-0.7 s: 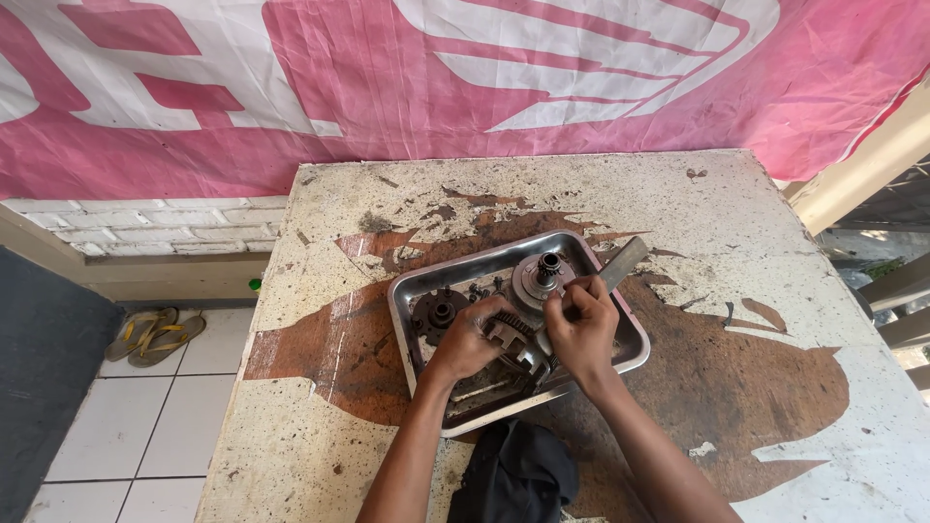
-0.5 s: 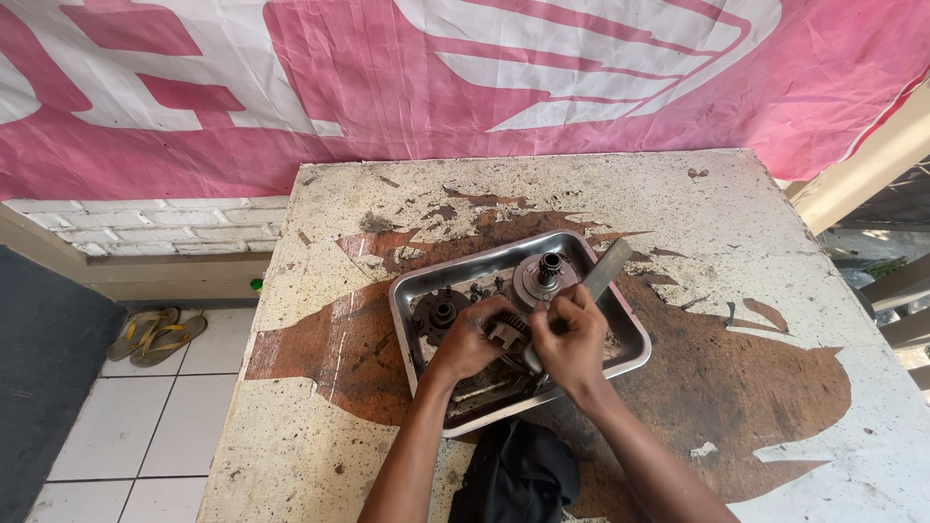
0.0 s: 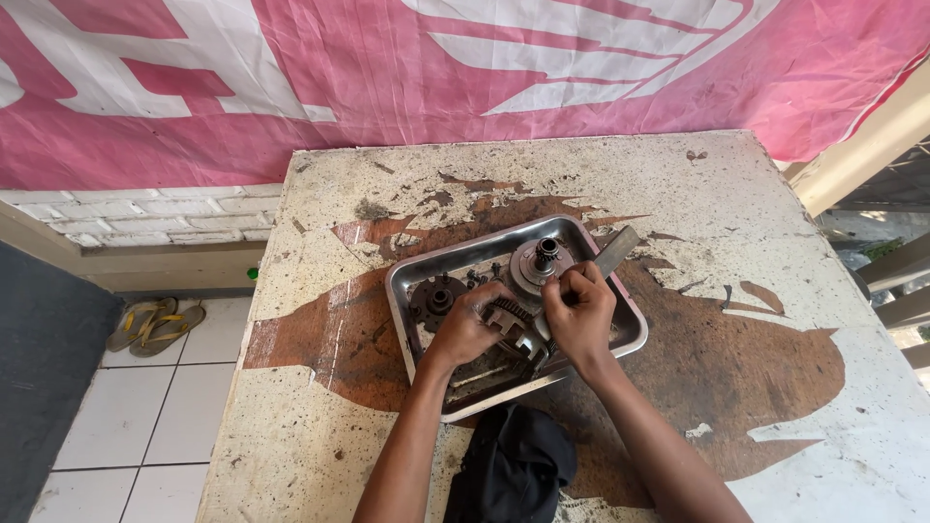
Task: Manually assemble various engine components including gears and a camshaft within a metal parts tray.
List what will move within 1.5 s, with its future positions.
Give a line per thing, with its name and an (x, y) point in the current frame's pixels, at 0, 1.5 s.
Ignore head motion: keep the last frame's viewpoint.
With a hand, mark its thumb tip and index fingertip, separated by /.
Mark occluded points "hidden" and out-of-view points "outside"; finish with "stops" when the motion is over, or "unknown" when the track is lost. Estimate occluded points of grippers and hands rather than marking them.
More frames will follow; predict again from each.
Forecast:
flat metal file: (586, 279) (564, 290)
clutch shoe assembly with spring: (513, 331) (497, 315)
right hand: (550, 282)/(561, 308) (521, 299)/(532, 324)

